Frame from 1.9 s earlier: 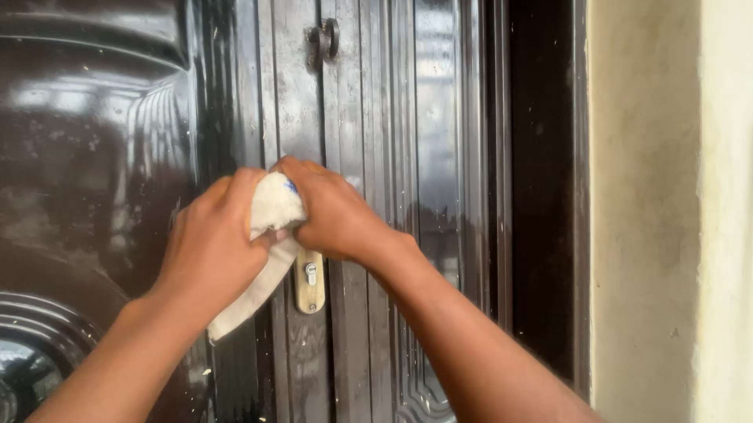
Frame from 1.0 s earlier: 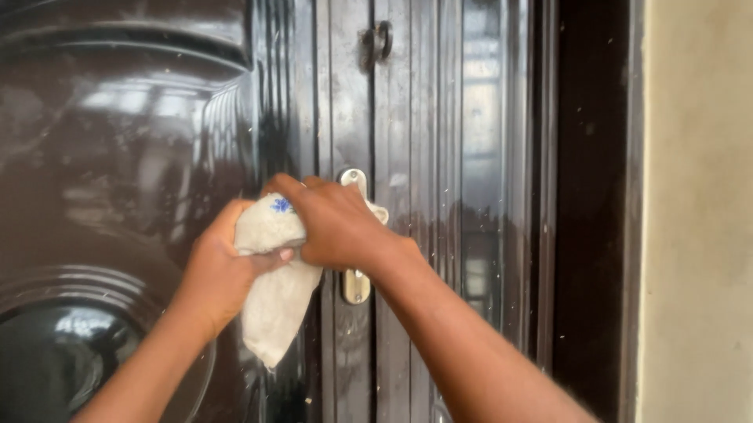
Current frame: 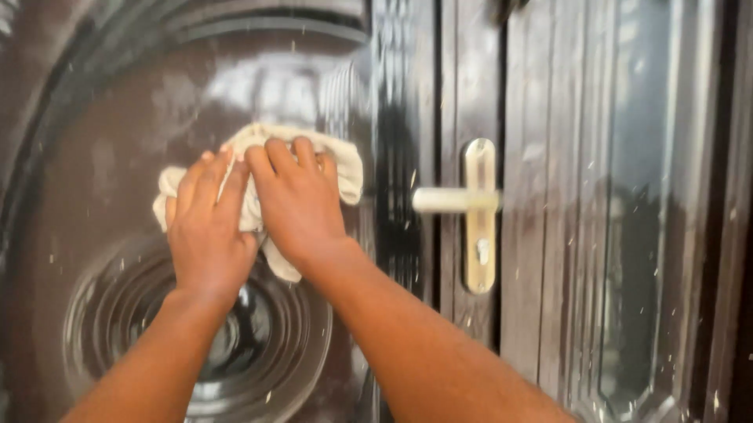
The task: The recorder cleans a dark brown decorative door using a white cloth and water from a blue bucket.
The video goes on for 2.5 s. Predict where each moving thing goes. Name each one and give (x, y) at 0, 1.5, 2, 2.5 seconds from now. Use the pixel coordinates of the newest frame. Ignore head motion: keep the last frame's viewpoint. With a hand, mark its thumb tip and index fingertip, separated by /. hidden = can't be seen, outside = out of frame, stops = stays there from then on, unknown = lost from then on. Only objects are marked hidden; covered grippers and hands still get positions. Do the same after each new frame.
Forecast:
white cleaning cloth: (256, 190) hidden (275, 182) (296, 221)

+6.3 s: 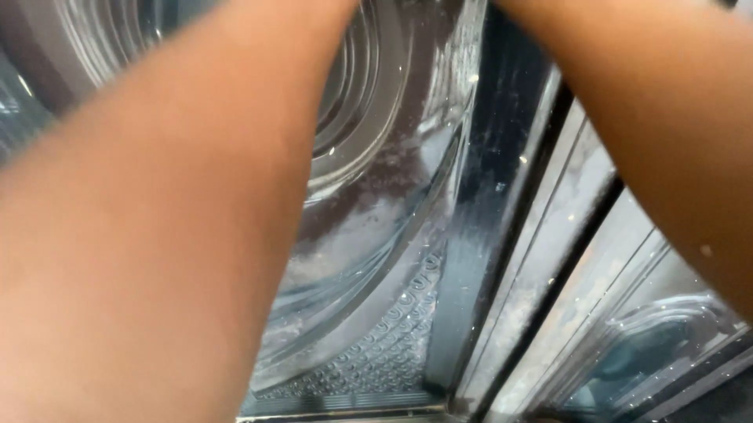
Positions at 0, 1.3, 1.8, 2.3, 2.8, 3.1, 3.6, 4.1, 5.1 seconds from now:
white cleaning cloth: hidden hidden outside outside (337, 34) (468, 91) outside outside outside

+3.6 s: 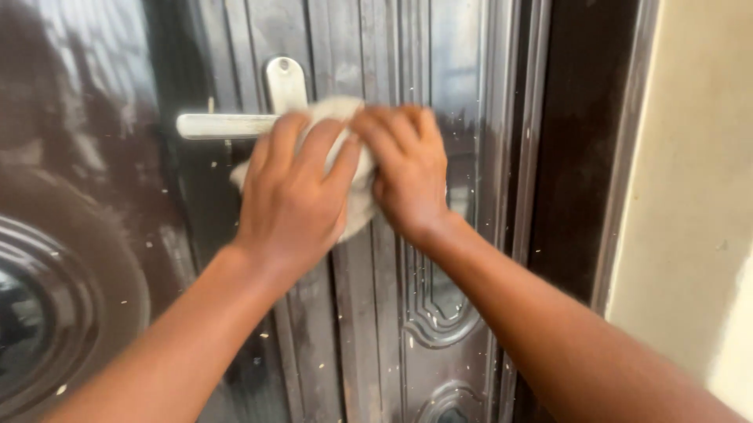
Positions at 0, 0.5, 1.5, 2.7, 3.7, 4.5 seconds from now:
white cleaning cloth: (335, 167) (373, 183) (377, 141) (349, 129) (248, 62) (242, 61)
left hand: (335, 177)/(350, 135) (383, 206)/(392, 154) (381, 142)/(386, 103) (367, 157)/(375, 117) (190, 53)/(225, 27) (209, 61)/(191, 31)
right hand: (380, 158)/(347, 124) (398, 184)/(403, 140) (373, 158)/(399, 111) (369, 180)/(381, 122) (285, 66)/(245, 24) (247, 39)/(211, 4)

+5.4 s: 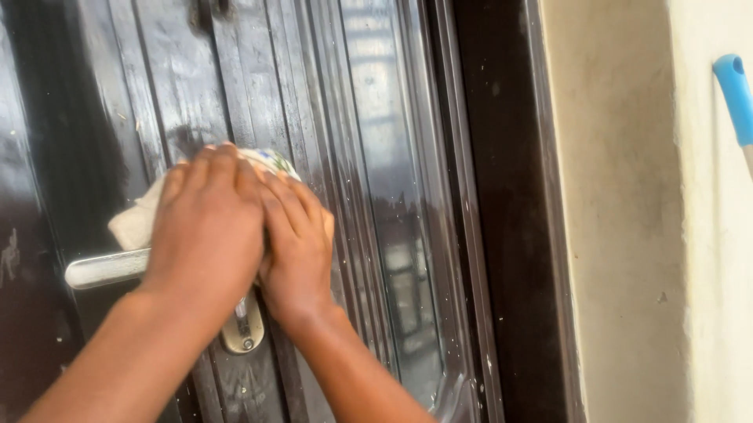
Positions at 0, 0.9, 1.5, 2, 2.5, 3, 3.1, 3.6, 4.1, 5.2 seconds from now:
white cleaning cloth: (218, 194) (321, 295) (349, 337) (319, 287) (325, 186) (333, 228) (329, 220) (325, 285) (311, 137) (347, 188)
left hand: (238, 208)/(236, 160) (352, 297)/(351, 252) (347, 271)/(296, 253) (319, 200)/(284, 203) (316, 176)/(315, 161) (295, 170)/(297, 157) (296, 155)/(295, 139) (308, 313)/(331, 272) (294, 148)/(302, 110) (354, 211)/(353, 194)
right hand: (257, 218)/(252, 180) (372, 298)/(363, 261) (371, 287)/(347, 284) (350, 322)/(350, 277) (335, 218)/(335, 168) (320, 290)/(321, 252) (303, 260)/(314, 214) (311, 333)/(316, 299) (293, 178)/(300, 132) (341, 248)/(351, 206)

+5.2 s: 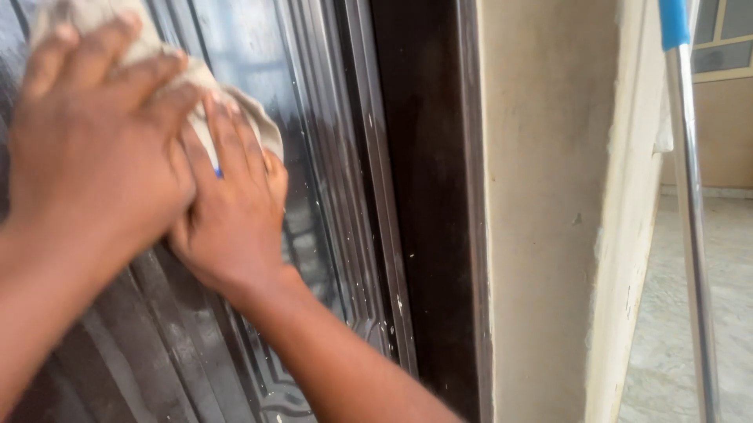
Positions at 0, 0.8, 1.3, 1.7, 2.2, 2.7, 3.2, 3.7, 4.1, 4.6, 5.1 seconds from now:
white cleaning cloth: (171, 88) (236, 239) (204, 162) (238, 323) (230, 152) (239, 285) (25, 308) outside outside outside outside
left hand: (185, 125)/(188, 100) (233, 281)/(247, 235) (221, 204)/(230, 162) (246, 390)/(267, 325) (188, 150)/(198, 128) (228, 318)/(249, 284) outside/(27, 308) outside outside outside outside
right hand: (178, 187)/(187, 120) (233, 303)/(235, 266) (208, 242)/(222, 195) (228, 391)/(254, 340) (159, 188)/(176, 136) (197, 341)/(226, 296) outside/(21, 306) outside outside outside outside

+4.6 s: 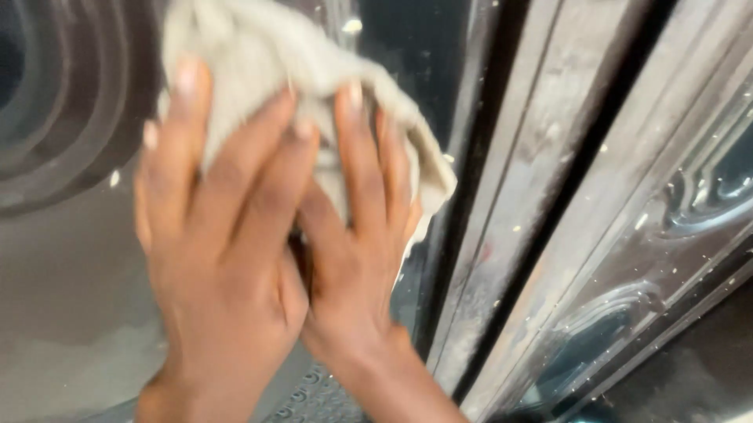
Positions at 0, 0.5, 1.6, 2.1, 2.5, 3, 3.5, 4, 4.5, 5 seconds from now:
white cleaning cloth: (300, 118) (265, 315) (219, 263) (258, 357) (240, 304) (237, 323) (269, 339) (257, 283) (278, 338) (286, 319)
left hand: (302, 200)/(311, 156) (253, 371)/(248, 335) (205, 319)/(179, 253) (261, 388)/(230, 354) (257, 360)/(217, 306) (259, 363)/(226, 325) (281, 385)/(277, 338) (288, 335)/(256, 270) (298, 371)/(265, 325) (309, 357)/(278, 307)
right hand: (285, 217)/(295, 164) (259, 361)/(257, 339) (227, 317)/(204, 292) (259, 398)/(245, 379) (257, 351)/(238, 321) (259, 367)/(249, 340) (286, 384)/(284, 346) (302, 313)/(298, 266) (297, 367)/(300, 324) (313, 347)/(314, 311)

